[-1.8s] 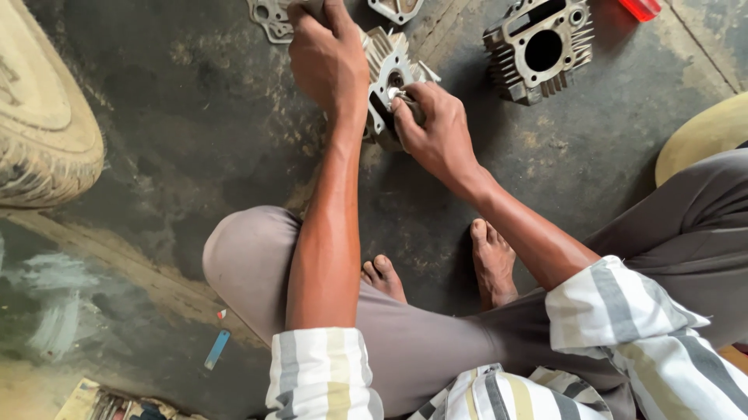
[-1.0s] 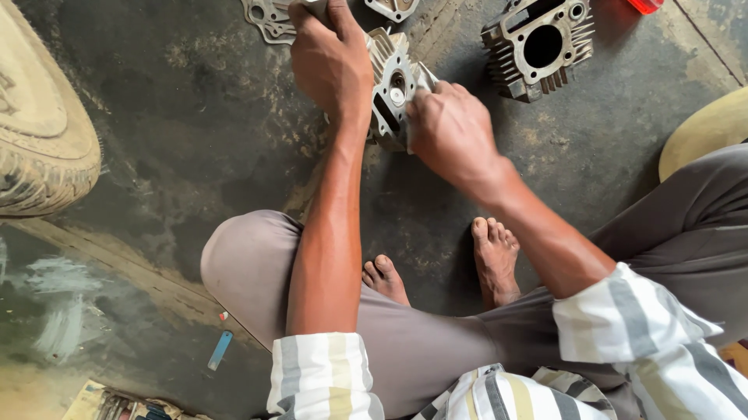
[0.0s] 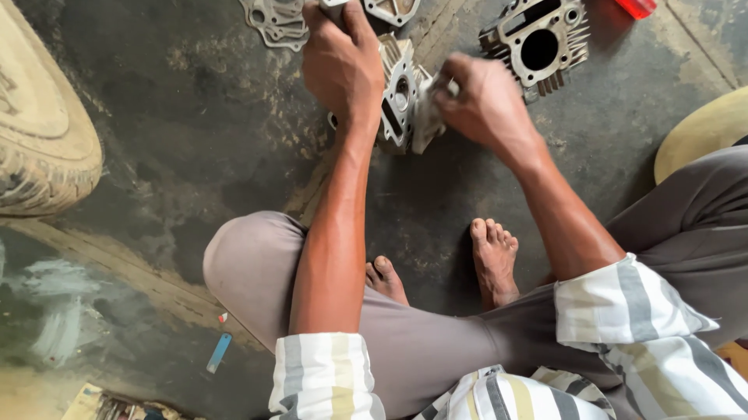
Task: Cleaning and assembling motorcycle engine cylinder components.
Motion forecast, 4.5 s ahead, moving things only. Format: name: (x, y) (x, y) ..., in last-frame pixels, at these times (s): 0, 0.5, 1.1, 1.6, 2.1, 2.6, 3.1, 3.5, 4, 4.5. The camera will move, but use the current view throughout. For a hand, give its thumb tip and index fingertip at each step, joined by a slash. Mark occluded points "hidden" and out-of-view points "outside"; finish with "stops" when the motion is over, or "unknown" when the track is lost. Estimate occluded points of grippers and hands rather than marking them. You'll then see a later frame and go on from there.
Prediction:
finned metal cylinder head with intake pipe: (389, 82) (392, 78) (395, 82) (395, 94) (398, 137) (368, 143) (326, 148) (322, 131) (322, 130) (324, 124)
dirty white cleaning rag: (429, 110) (415, 112) (432, 90) (446, 112) (415, 154) (435, 148) (408, 126) (403, 126) (407, 115) (393, 133)
left hand: outside/(328, 10) outside/(331, 8) (352, 3)/(330, 14) (375, 9)/(349, 16) (422, 87)/(426, 47) (373, 81)/(354, 76) (296, 99)/(266, 116) (281, 65)/(279, 76) (278, 69)/(280, 81) (282, 72)/(285, 83)
right hand: (433, 102)/(435, 94) (413, 122)/(408, 98) (443, 69)/(434, 69) (425, 110)/(417, 114) (390, 177)/(394, 176) (464, 138)/(464, 133) (393, 142)/(392, 130) (368, 171)/(373, 159) (362, 114)/(368, 108) (340, 186)/(346, 170)

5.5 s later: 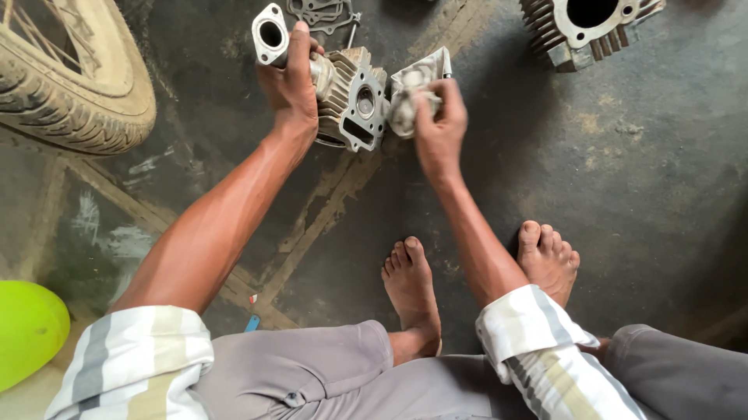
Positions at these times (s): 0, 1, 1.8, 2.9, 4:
right hand: (413, 97)/(417, 96) (368, 134)/(391, 119) (377, 115)/(382, 106) (385, 147)/(382, 130) (380, 128)/(375, 111)

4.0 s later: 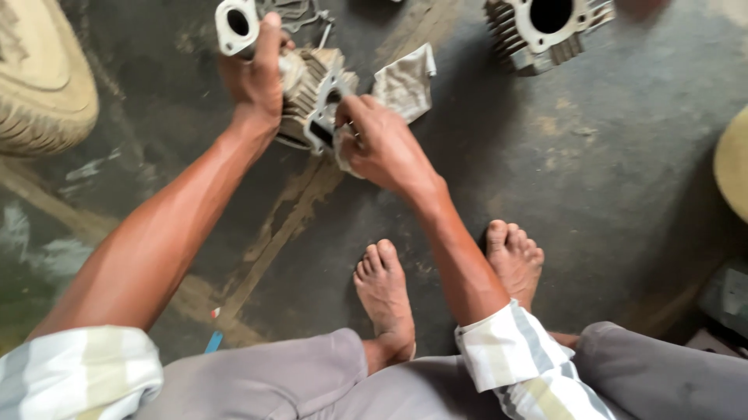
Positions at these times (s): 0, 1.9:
left hand: (270, 22)/(279, 33) (360, 155)/(362, 142)

